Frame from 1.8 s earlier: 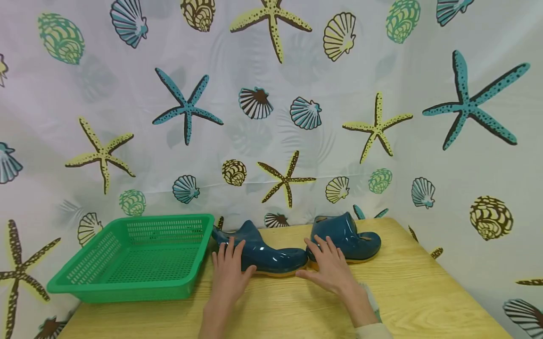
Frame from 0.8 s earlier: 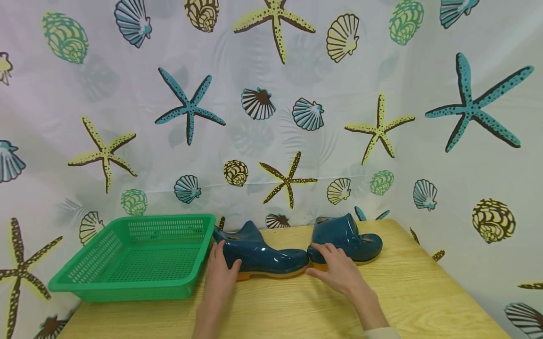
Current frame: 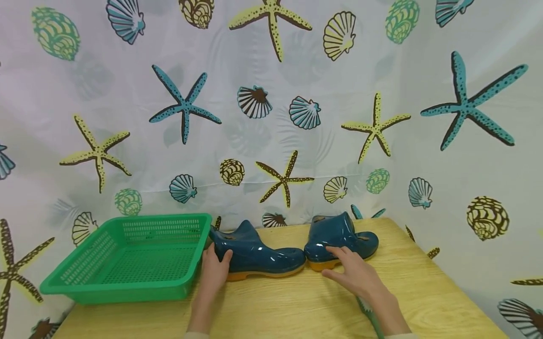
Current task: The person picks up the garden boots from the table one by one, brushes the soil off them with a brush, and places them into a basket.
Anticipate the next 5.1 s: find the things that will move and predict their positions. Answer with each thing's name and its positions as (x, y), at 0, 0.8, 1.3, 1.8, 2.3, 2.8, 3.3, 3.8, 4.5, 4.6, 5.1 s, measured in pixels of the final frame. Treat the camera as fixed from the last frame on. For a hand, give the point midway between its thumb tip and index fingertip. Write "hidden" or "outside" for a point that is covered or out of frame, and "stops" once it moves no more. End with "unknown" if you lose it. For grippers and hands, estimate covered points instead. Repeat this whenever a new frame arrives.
dark blue rubber boot: (252, 252) (251, 253) (250, 252) (250, 251) (250, 251) (250, 246) (250, 243) (247, 241) stops
green scrub brush: (367, 311) (367, 311) (367, 311) (365, 308) (361, 305) (356, 304) (352, 296) (346, 286) (342, 278) (341, 277) (329, 264)
right hand: (321, 256) (343, 271) (361, 287) (367, 312) (369, 315) (363, 310) (359, 302) (351, 287) (348, 276) (346, 274) (337, 263)

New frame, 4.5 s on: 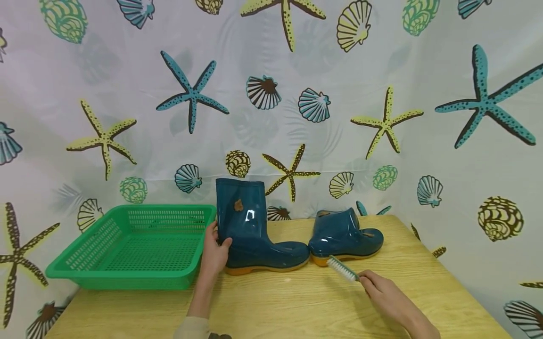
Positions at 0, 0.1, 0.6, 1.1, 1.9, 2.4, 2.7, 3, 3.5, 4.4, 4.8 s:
green scrub brush: (350, 274) (349, 273) (337, 260) (329, 252) (307, 234) (294, 228) (285, 226) (276, 224) (263, 217) (257, 214) (257, 216)
right hand: (353, 272) (351, 270) (342, 259) (332, 250) (313, 235) (302, 229) (294, 227) (285, 224) (274, 217) (267, 210) (268, 212)

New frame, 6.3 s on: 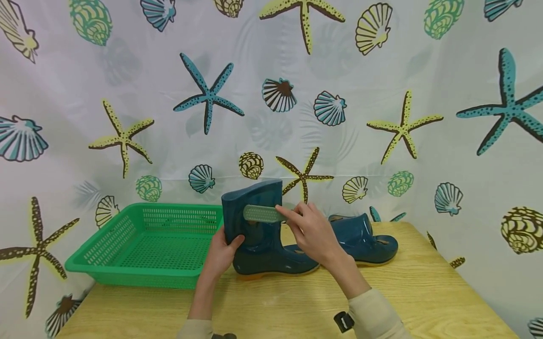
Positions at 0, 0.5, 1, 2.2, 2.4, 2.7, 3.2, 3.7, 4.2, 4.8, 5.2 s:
green scrub brush: (271, 215) (273, 219) (273, 222) (274, 223) (275, 223) (276, 215) (274, 217) (276, 222) (276, 215) (277, 221) (279, 224)
right hand: (282, 212) (283, 216) (284, 218) (285, 221) (286, 221) (286, 215) (283, 216) (286, 221) (286, 215) (286, 219) (289, 222)

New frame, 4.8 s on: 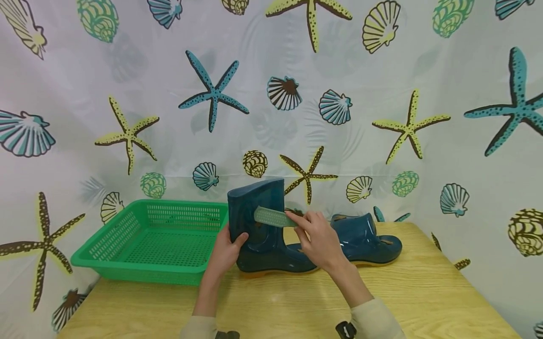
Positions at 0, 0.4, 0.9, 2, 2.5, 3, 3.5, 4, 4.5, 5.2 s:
green scrub brush: (281, 219) (283, 223) (282, 215) (289, 218) (285, 223) (290, 224) (299, 222) (309, 225) (314, 232) (314, 238)
right hand: (290, 218) (293, 221) (291, 216) (298, 219) (295, 221) (301, 222) (308, 222) (316, 226) (320, 232) (320, 238)

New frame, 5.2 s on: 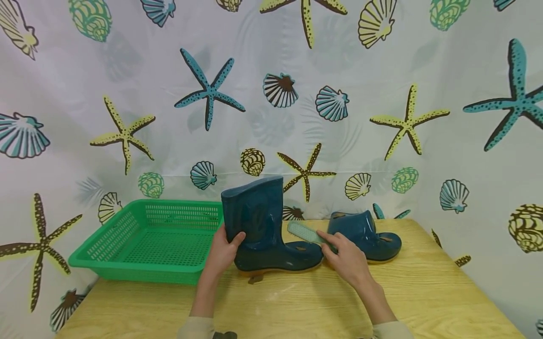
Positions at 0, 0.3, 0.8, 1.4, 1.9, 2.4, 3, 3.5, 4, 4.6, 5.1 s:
green scrub brush: (311, 236) (309, 241) (310, 246) (316, 246) (314, 246) (314, 246) (317, 247) (310, 248) (320, 245) (314, 244) (311, 247)
right hand: (317, 236) (315, 239) (316, 243) (323, 244) (320, 244) (319, 245) (322, 245) (315, 246) (324, 244) (319, 244) (316, 246)

